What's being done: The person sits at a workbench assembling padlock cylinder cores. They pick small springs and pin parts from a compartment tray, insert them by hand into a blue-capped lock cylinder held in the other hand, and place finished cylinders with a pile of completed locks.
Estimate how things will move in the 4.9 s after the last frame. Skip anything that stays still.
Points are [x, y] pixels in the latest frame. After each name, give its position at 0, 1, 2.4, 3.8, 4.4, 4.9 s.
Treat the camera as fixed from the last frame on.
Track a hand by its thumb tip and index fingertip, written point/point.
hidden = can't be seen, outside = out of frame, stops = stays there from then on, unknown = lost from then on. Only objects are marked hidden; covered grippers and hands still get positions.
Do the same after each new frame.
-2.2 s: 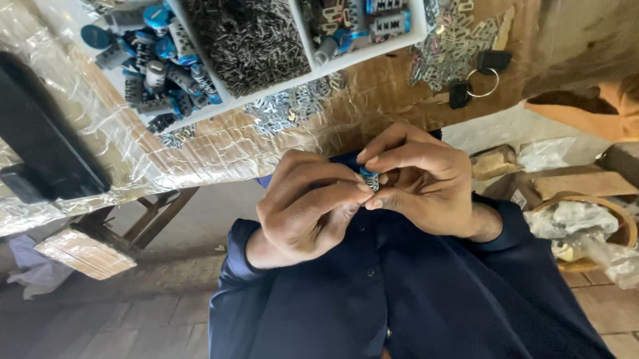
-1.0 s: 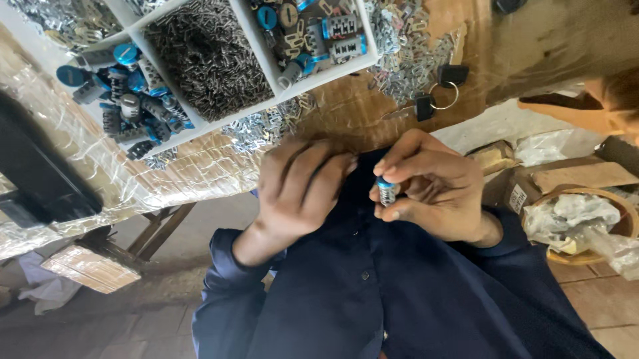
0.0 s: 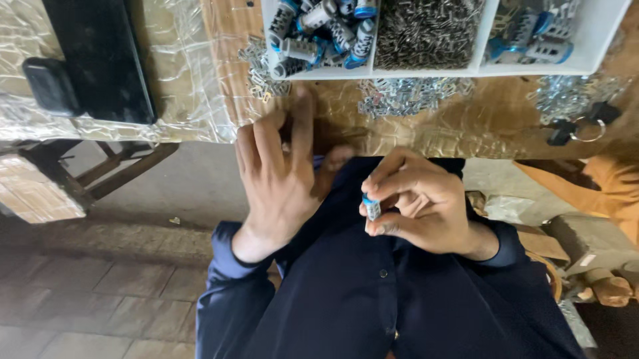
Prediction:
blue-capped lock cylinder: [371, 206] [401, 202] [416, 187] [396, 204] hidden hidden
pair of black-headed keys on a ring: [585, 126] [585, 126] [585, 126] [366, 230] hidden hidden
left hand: [338, 145]/[302, 100] [392, 219]/[407, 203] [400, 201]/[403, 198] [378, 222]/[386, 212] [439, 27]/[445, 3] [442, 10]/outside
right hand: [378, 226]/[376, 194] [401, 222]/[404, 191] [415, 205]/[427, 171] [407, 203]/[413, 185] outside [554, 1]/outside

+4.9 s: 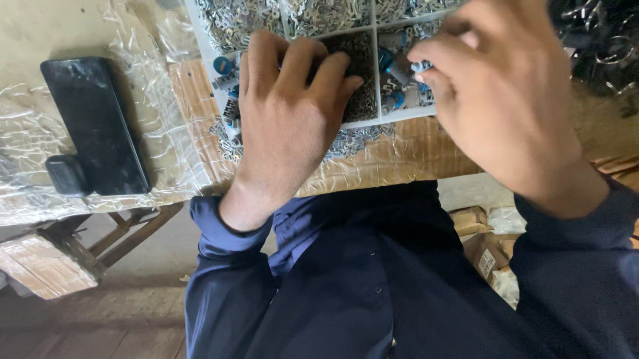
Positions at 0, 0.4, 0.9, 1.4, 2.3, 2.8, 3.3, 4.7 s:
blue-capped lock cylinder: [421, 68] [370, 49] [376, 55] [366, 67] [356, 86] [357, 82] [353, 88] [361, 86]
left hand: [348, 82]/[337, 65] [345, 69]/[336, 58] [349, 74]/[344, 60] [346, 81]/[333, 70] [342, 94]/[308, 88] [331, 96]/[300, 76] [340, 103]/[308, 85] [341, 99]/[301, 94]
right hand: [425, 64]/[428, 58] [366, 55]/[356, 16] [375, 81]/[378, 37] [363, 82]/[370, 40] [362, 97]/[364, 74] [358, 92]/[365, 57] [358, 88]/[360, 69] [348, 105]/[367, 68]

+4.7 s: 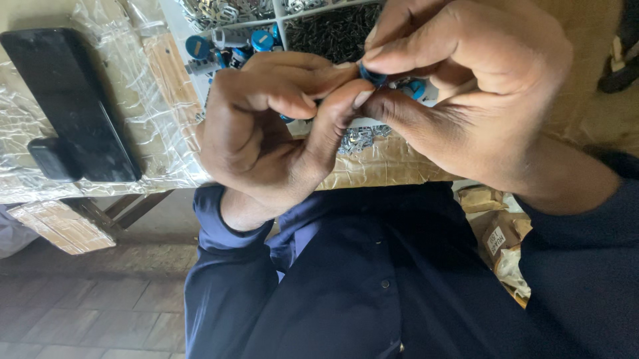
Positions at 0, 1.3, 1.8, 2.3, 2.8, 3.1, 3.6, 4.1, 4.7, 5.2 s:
blue-capped lock cylinder: [371, 76] [383, 32] [373, 49] [391, 25] [368, 62] [367, 73] [379, 15] [364, 55] [409, 26] [407, 239]
left hand: [345, 93]/[293, 89] [352, 64]/[335, 46] [339, 72]/[303, 54] [353, 49]/[341, 38] [336, 85]/[294, 61] [345, 91]/[299, 71] [348, 54]/[343, 43] [330, 79]/[295, 62] [322, 76]/[306, 78] [482, 77]/[489, 46]
right hand: [355, 98]/[381, 54] [389, 68]/[405, 11] [372, 79]/[387, 20] [397, 65]/[427, 36] [367, 81]/[378, 26] [371, 87]/[378, 49] [389, 46]/[440, 72] [370, 73]/[377, 29] [427, 105]/[442, 64] [408, 251]/[420, 234]

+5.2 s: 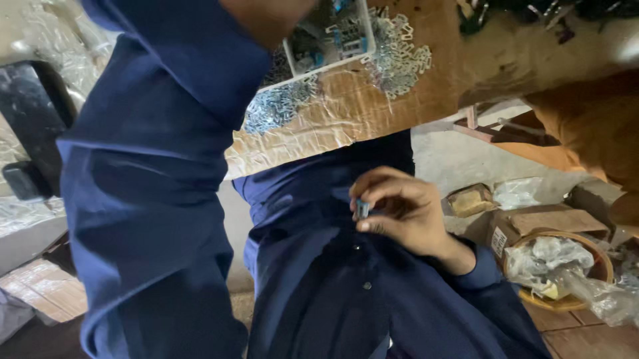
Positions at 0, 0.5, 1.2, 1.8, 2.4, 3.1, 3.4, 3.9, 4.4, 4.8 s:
blue-capped lock cylinder: [361, 208] [362, 181] [340, 46] outside outside outside outside outside outside outside
pair of black-headed keys on a ring: hidden hidden [332, 198] [417, 92] [404, 92] stops
right hand: [366, 222]/[370, 200] [361, 198]/[367, 172] [349, 66]/[353, 44] outside outside outside outside outside outside outside

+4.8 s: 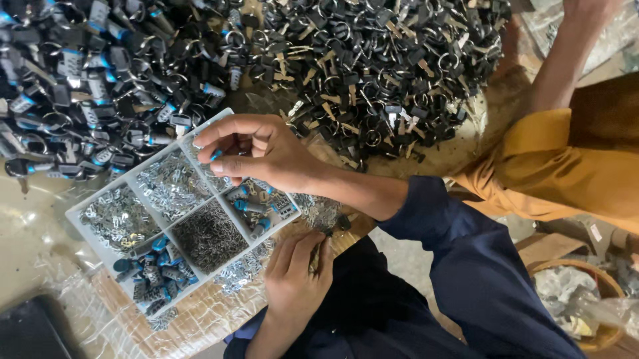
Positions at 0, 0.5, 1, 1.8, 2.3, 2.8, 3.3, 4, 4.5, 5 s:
right hand: [218, 169]/[200, 145] [218, 169]/[201, 144] [218, 168]/[202, 146] [218, 170]/[204, 150] [219, 168]/[208, 159] stops

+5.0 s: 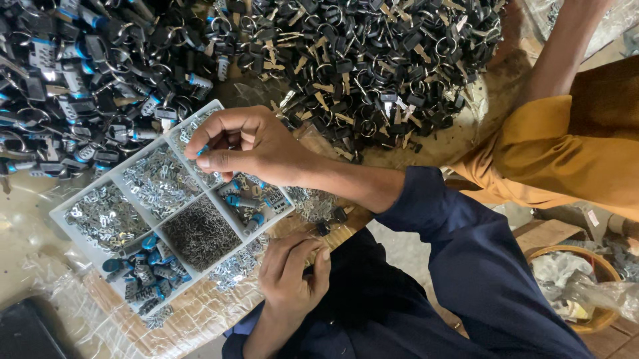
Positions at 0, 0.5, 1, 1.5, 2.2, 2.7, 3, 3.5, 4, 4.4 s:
blue-capped lock cylinder: [203, 152] [206, 148] [277, 109] [352, 292] [346, 291] [299, 314] [300, 317] [298, 309] [301, 305] [307, 329]
left hand: [324, 243]/[315, 240] [320, 247]/[315, 247] [284, 297]/[276, 294] [276, 290]/[269, 286] [306, 280]/[297, 260] [224, 318]/[185, 313] [225, 314]/[175, 310] [234, 339]/[226, 329] [286, 306]/[278, 305] [303, 332]/[290, 324]
right hand: [206, 162]/[195, 153] [209, 159]/[199, 151] [299, 114]/[289, 105] [370, 296]/[361, 280] [354, 309]/[340, 279] [310, 328]/[290, 306] [310, 332]/[291, 310] [306, 324]/[289, 300] [308, 319]/[293, 293] [318, 341]/[298, 317]

